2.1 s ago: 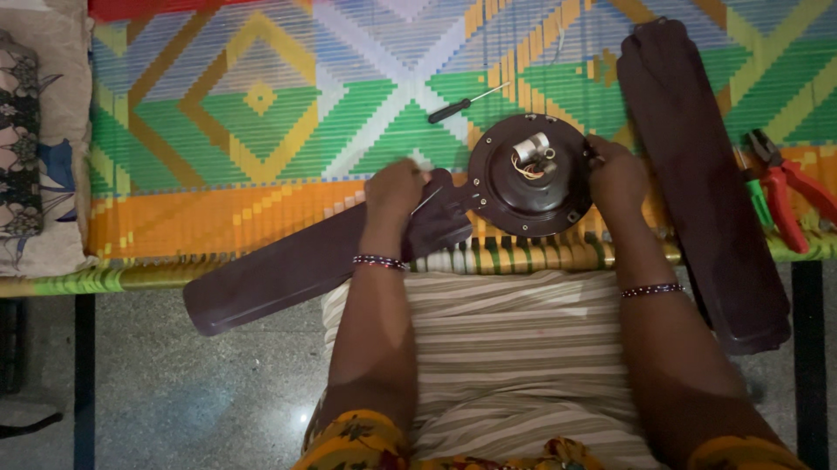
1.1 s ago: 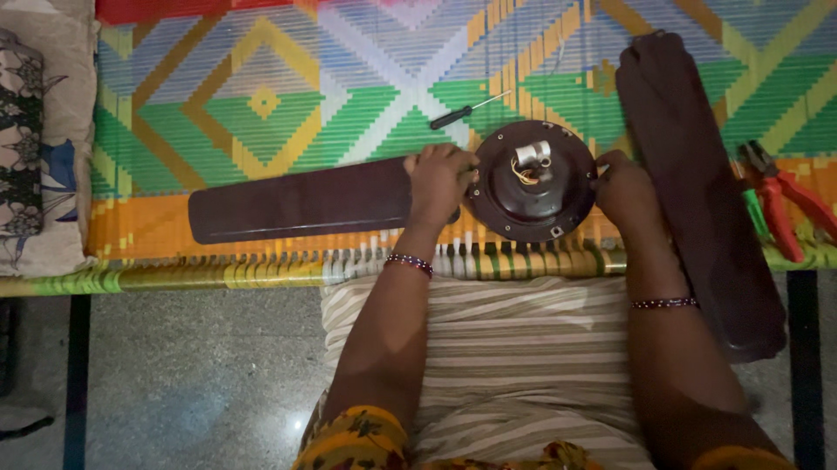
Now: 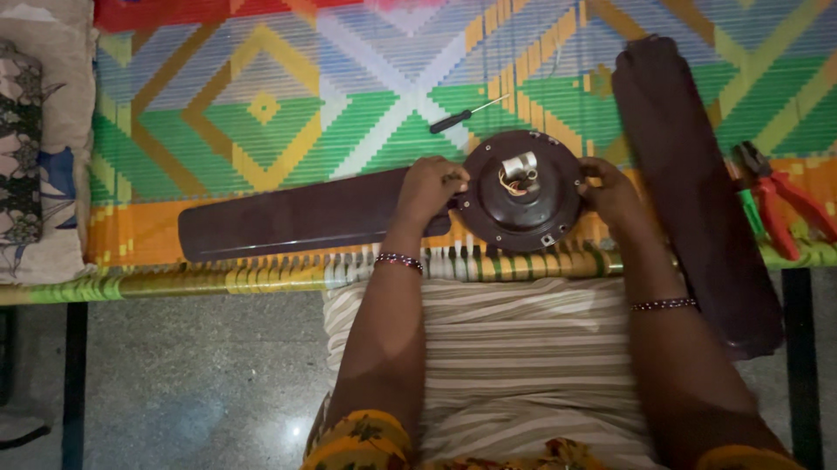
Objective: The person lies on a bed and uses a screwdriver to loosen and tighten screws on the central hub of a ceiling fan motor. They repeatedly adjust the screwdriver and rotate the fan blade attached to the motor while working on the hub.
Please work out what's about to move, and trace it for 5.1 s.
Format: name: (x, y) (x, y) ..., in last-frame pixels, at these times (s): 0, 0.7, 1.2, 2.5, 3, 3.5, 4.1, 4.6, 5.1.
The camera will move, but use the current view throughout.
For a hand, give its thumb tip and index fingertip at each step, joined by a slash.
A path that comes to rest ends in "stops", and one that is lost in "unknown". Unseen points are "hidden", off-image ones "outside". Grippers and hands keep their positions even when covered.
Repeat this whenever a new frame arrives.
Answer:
black-handled screwdriver: (466, 115) (466, 115) (466, 115) (450, 118) (436, 120) (405, 163) (425, 163) (444, 170) (440, 165)
left hand: (464, 186)/(464, 177) (464, 186)/(457, 182) (467, 183)/(459, 168) (421, 138)/(424, 126) (428, 136)/(415, 124) (405, 157)/(394, 138) (435, 159)/(427, 140) (451, 170)/(455, 144) (432, 160)/(446, 137)
right hand: (579, 188)/(577, 165) (573, 186)/(574, 163) (573, 185)/(574, 163) (571, 170)/(574, 156) (572, 164)/(576, 152) (579, 164)/(578, 156) (577, 170)/(579, 160) stops

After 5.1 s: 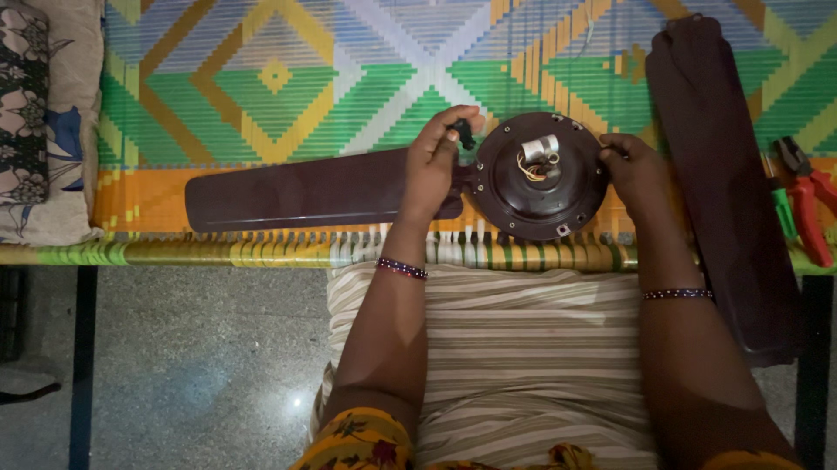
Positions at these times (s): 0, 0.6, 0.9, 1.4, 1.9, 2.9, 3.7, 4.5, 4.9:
left hand: (457, 131)/(473, 106) (466, 132)/(458, 113) (460, 131)/(453, 111) (461, 127)/(476, 116) (482, 140)/(481, 122) (464, 122)/(481, 124) (470, 123)/(473, 121) (476, 128)/(473, 131) (457, 120)/(462, 122)

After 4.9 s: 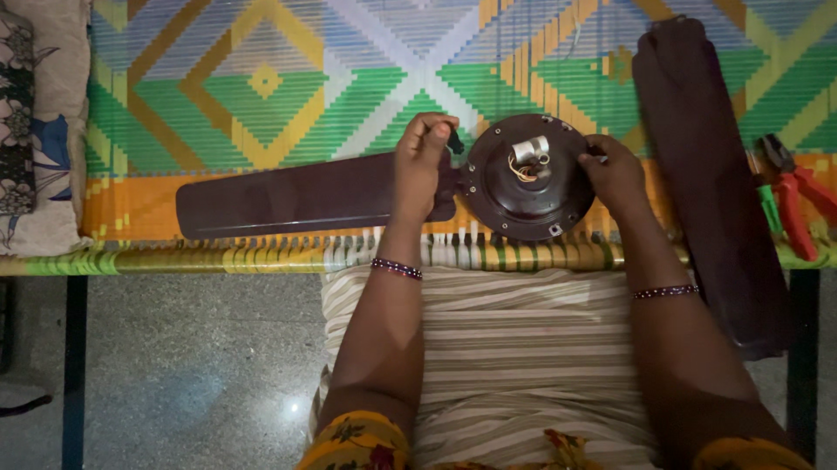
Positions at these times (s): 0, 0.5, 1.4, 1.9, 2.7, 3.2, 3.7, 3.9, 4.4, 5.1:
left hand: (446, 124)/(452, 126) (436, 115)/(465, 130) (428, 117)/(459, 138) (459, 127)/(454, 118) (452, 120)/(469, 108) (446, 121)/(465, 115) (475, 126)/(466, 109) (470, 127)/(454, 110) (464, 130)/(475, 115) (466, 137)/(456, 124)

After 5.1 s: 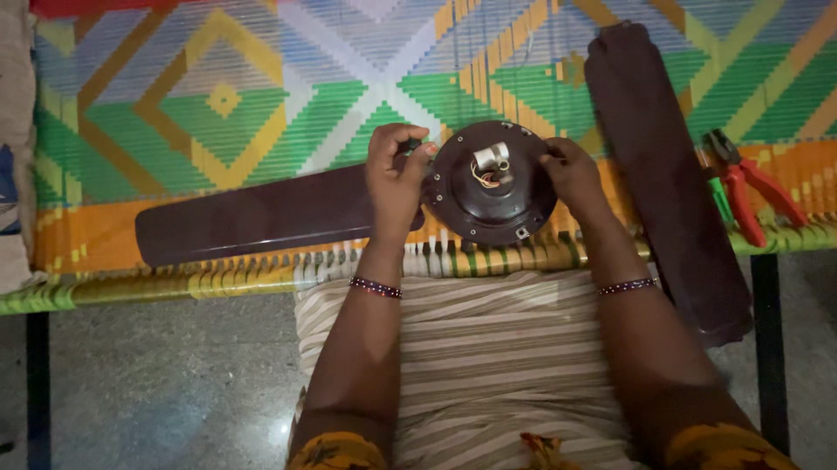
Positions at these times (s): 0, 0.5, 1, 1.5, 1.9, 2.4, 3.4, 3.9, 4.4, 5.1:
black-handled screwdriver: (415, 148) (430, 147) (431, 153) (427, 155) (426, 152) (430, 151) (426, 145) (428, 150) (423, 141) (435, 146)
left hand: (433, 148)/(422, 135) (439, 147)/(432, 133) (422, 142)/(439, 139) (430, 138)/(430, 138) (419, 137)/(423, 127) (422, 131)/(437, 135) (437, 143)/(433, 129) (426, 143)/(435, 130) (440, 143)/(430, 123) (430, 140)/(438, 127)
right hand: (544, 159)/(547, 144) (547, 154)/(553, 139) (550, 156)/(554, 143) (547, 157)/(550, 141) (546, 154)/(552, 136) (546, 156)/(552, 136) (546, 155)/(553, 135) (561, 150)/(559, 139) (567, 136)/(564, 129) (555, 145)/(553, 133)

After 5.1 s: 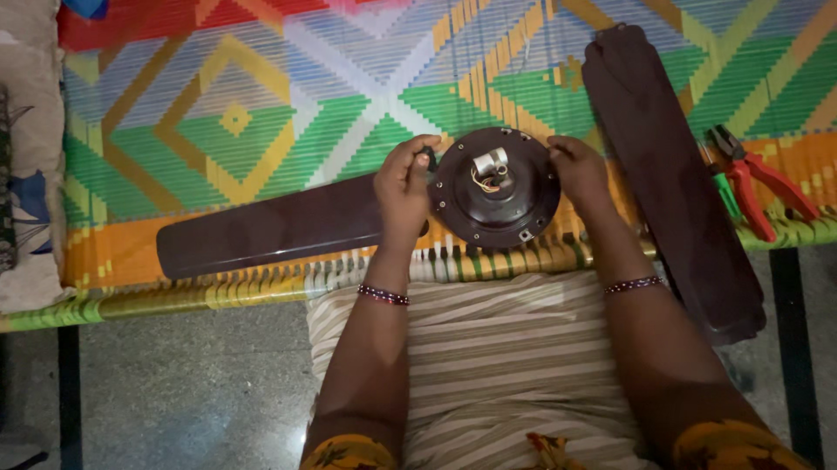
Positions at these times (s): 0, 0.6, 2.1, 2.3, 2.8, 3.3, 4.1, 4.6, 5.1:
left hand: (424, 154)/(430, 140) (404, 156)/(413, 157) (423, 156)/(433, 144) (414, 152)/(428, 144) (405, 152)/(415, 151) (405, 148)/(412, 144) (409, 143)/(427, 144) (421, 149)/(424, 146) (411, 146)/(437, 154)
right hand: (552, 150)/(549, 139) (553, 152)/(553, 137) (538, 154)/(533, 141) (547, 159)/(532, 137) (543, 165)/(529, 141) (535, 153)/(543, 135) (527, 155)/(532, 137) (537, 159)/(539, 141) (558, 192)/(564, 173)

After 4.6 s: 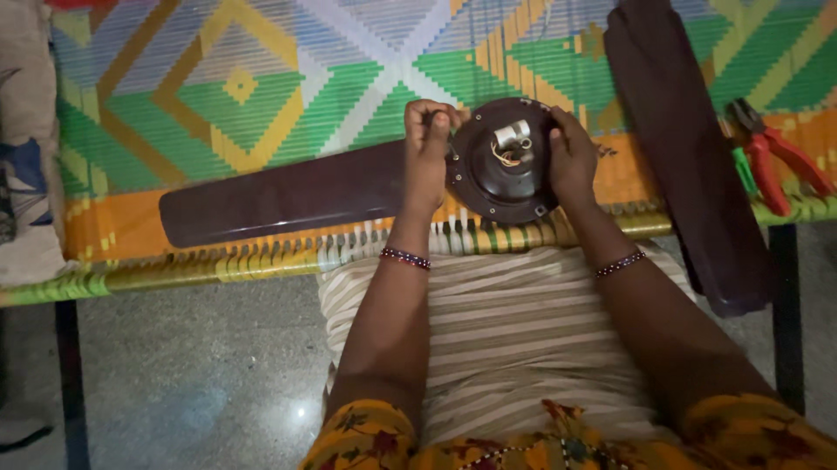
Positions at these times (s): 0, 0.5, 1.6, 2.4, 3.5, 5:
black-handled screwdriver: (438, 125) (446, 129) (426, 131) (430, 131) (419, 136) (430, 124)
left hand: (443, 115)/(445, 113) (432, 113)/(457, 122) (408, 120)/(431, 128) (417, 117)/(428, 110) (406, 113)/(409, 113) (450, 123)/(432, 98)
right hand: (555, 131)/(558, 112) (573, 167)/(580, 148) (559, 157)/(564, 135) (552, 150)/(561, 131) (546, 151)/(546, 131) (541, 148)/(545, 133)

